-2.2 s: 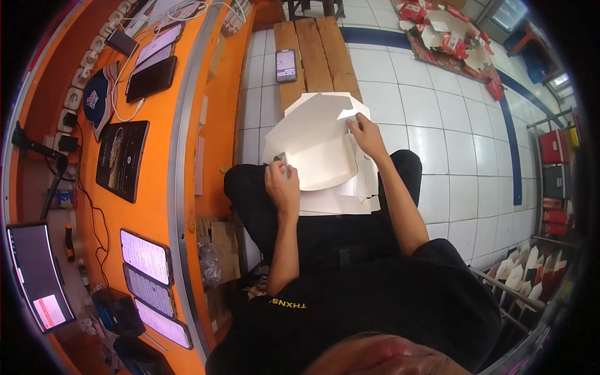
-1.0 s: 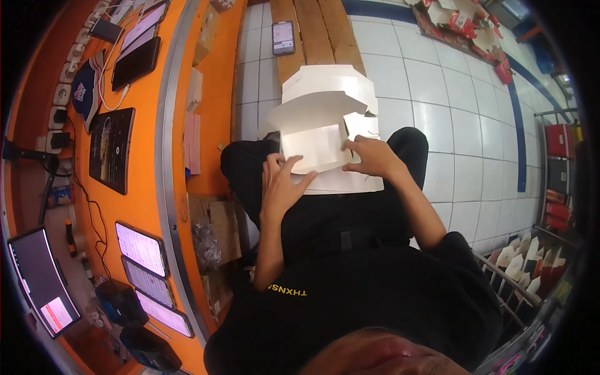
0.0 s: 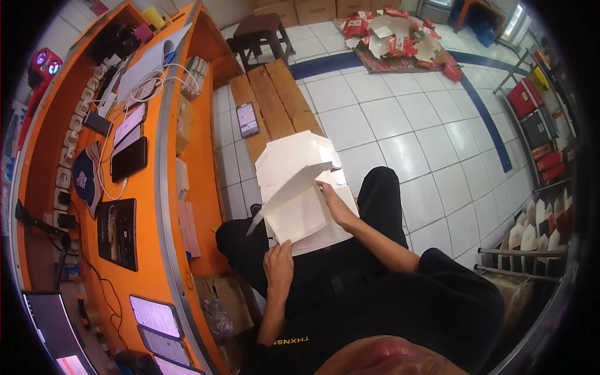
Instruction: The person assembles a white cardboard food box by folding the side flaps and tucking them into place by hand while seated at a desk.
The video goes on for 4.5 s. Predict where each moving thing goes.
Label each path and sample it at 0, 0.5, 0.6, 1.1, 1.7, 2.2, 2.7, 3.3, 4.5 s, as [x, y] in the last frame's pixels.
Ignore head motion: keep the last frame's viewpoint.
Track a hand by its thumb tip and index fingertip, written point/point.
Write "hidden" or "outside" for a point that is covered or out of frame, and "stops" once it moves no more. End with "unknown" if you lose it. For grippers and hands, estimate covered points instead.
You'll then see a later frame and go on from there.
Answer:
white and red cardboard food box: [295, 204] [357, 45] [355, 2] hidden hidden hidden hidden hidden hidden
white and red cardboard food box: [298, 153] [298, 153] [298, 153] [305, 193] [307, 195] [306, 195] [306, 193] [304, 193] [296, 176]
left hand: [289, 246]/[288, 243] [247, 250]/[234, 242] [251, 234]/[238, 227] [292, 226]/[268, 220] [282, 229]/[265, 221] [286, 224]/[266, 218] [284, 214]/[266, 209] [280, 213]/[264, 213] [263, 199]/[257, 195]
right hand: [322, 188]/[317, 182] [356, 52]/[367, 45] [367, 48]/[377, 42] [339, 206]/[351, 183] [346, 209]/[353, 191] [343, 206]/[352, 188] [340, 203]/[352, 182] [340, 203]/[352, 184] [333, 180]/[342, 170]

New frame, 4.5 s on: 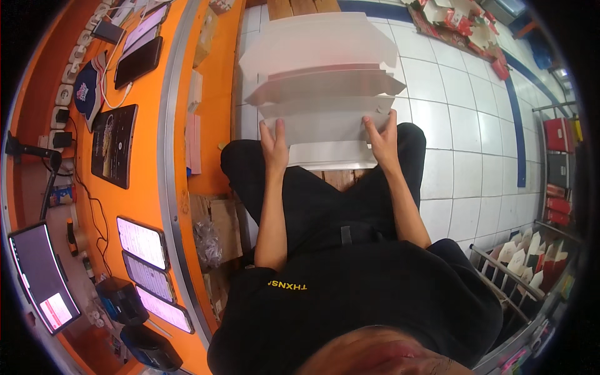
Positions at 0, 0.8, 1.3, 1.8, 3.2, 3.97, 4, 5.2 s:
white and red cardboard food box: [324, 105] [326, 120] [321, 105] [328, 118] [331, 125] [327, 135] [329, 136] [331, 123]
stack of flat cardboard box blanks: [323, 52] [327, 181] [320, 77] [330, 168] [331, 101] [327, 115] [327, 113] [336, 176]
left hand: [284, 122]/[276, 116] [294, 136]/[280, 128] [278, 127]/[278, 117] [297, 125]/[282, 125] [288, 128]/[285, 114] [278, 131]/[280, 120] [278, 130]/[280, 120] [299, 139]/[294, 132]
right hand: [365, 121]/[375, 113] [362, 134]/[377, 123] [370, 120]/[378, 104] [365, 124]/[377, 119] [368, 120]/[376, 105] [373, 129]/[378, 118] [374, 128]/[378, 118] [366, 132]/[372, 124]

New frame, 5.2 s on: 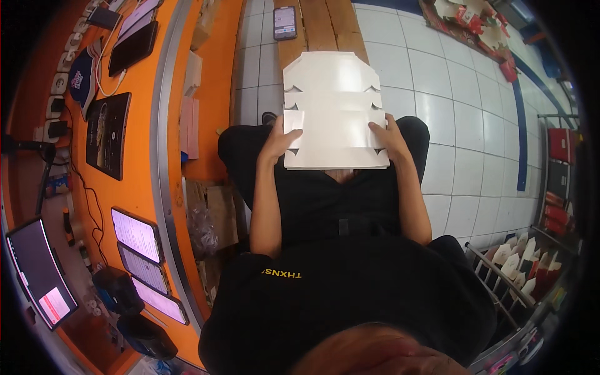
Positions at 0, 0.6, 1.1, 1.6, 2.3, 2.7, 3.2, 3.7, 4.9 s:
left hand: [299, 127]/[294, 119] [303, 129]/[303, 127] [307, 133]/[298, 131] [310, 135]/[299, 134] [307, 135]/[300, 129] [302, 137]/[303, 136] [308, 148]/[303, 150] [306, 143]/[296, 139] [297, 144]/[281, 120]
right hand: [369, 124]/[375, 115] [369, 129]/[369, 128] [367, 136]/[373, 137] [365, 137]/[371, 135] [363, 137]/[371, 122] [370, 142]/[372, 130] [365, 148]/[369, 145] [368, 140]/[377, 132] [371, 136]/[378, 115]

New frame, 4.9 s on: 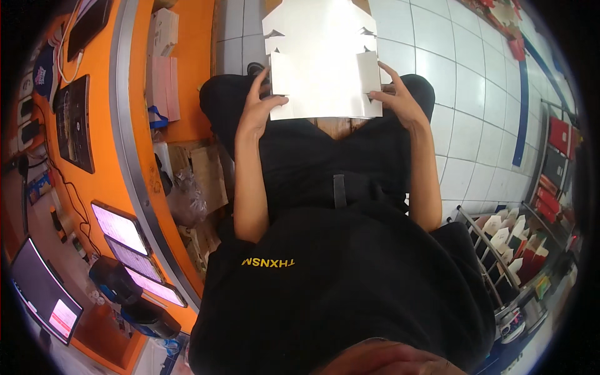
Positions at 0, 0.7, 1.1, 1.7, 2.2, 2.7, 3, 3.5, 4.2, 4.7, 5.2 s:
white and red cardboard food box: [322, 58] [323, 58] [323, 55] [324, 56] [324, 60] [325, 60] [323, 58] [323, 66] [324, 75] [325, 85] [325, 105]
left hand: [287, 99]/[268, 72] [290, 107]/[291, 102] [298, 111]/[288, 110] [294, 107]/[288, 104] [291, 109]/[273, 102] [315, 118]/[315, 111] [317, 107]/[313, 101] [309, 127]/[315, 119] [334, 101]/[317, 67] [333, 103]/[319, 77] [344, 126]/[337, 107]
right hand: [371, 93]/[379, 70] [368, 105]/[369, 109] [365, 106]/[371, 107] [360, 112]/[371, 105] [347, 110]/[339, 90] [341, 118]/[342, 110] [340, 107]/[345, 98] [327, 38]/[328, 7] [327, 39]/[332, 27] [333, 60]/[331, 52] [339, 124]/[330, 112]

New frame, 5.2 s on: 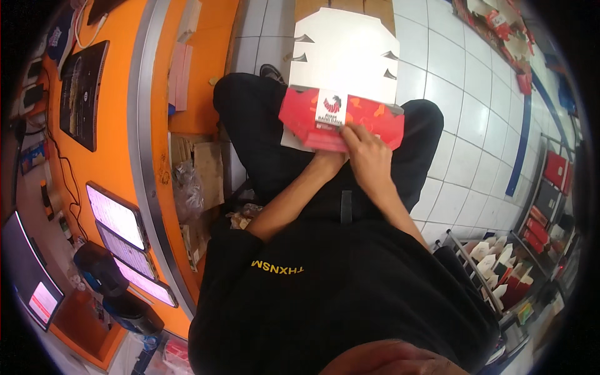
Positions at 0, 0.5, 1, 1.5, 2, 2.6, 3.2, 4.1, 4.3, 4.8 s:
white and red cardboard food box: [339, 117] [340, 82] [342, 80] [345, 74] [335, 77] [335, 75] [329, 72] [336, 69] [337, 66] [330, 55]
left hand: [353, 141]/[349, 121] [329, 105]/[309, 81] [310, 110]/[291, 89] [303, 104]/[293, 80] [298, 121]/[302, 93] [356, 96]/[346, 90] [363, 98]/[364, 92] [303, 81]/[304, 81] [324, 88]/[321, 83] [334, 79]/[329, 76]
right hand: [353, 138]/[346, 126] [352, 38]/[349, 22] [373, 115]/[394, 100] [395, 105]/[402, 99] [382, 124]/[378, 98] [374, 126]/[364, 101] [376, 124]/[380, 115] [381, 112]/[383, 105] [383, 110]/[388, 102] [347, 122]/[352, 119]

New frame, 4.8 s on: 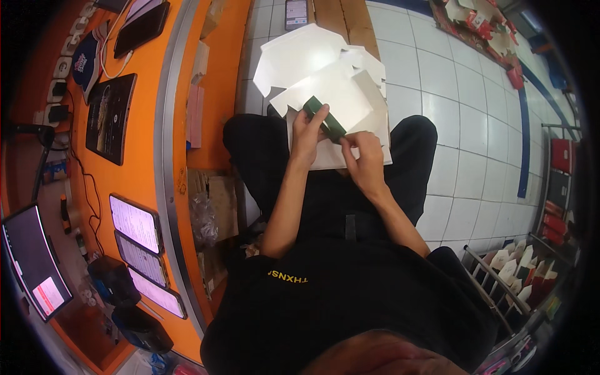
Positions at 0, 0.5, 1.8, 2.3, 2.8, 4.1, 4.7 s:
white and red cardboard food box: [321, 86] [330, 89] [332, 107] [332, 107] [328, 103] hidden hidden
left hand: [327, 107]/[324, 106] [310, 106]/[314, 108] [351, 119]/[343, 116] [356, 112]/[359, 122] [322, 124]/[333, 129] [307, 137]/[298, 127] [314, 132]/[313, 131]
right hand: [342, 144]/[346, 140] [338, 141]/[342, 138] [375, 95]/[379, 96] [362, 113]/[365, 116] [359, 117]/[354, 109] [386, 136]/[384, 124] [386, 127]/[394, 118]

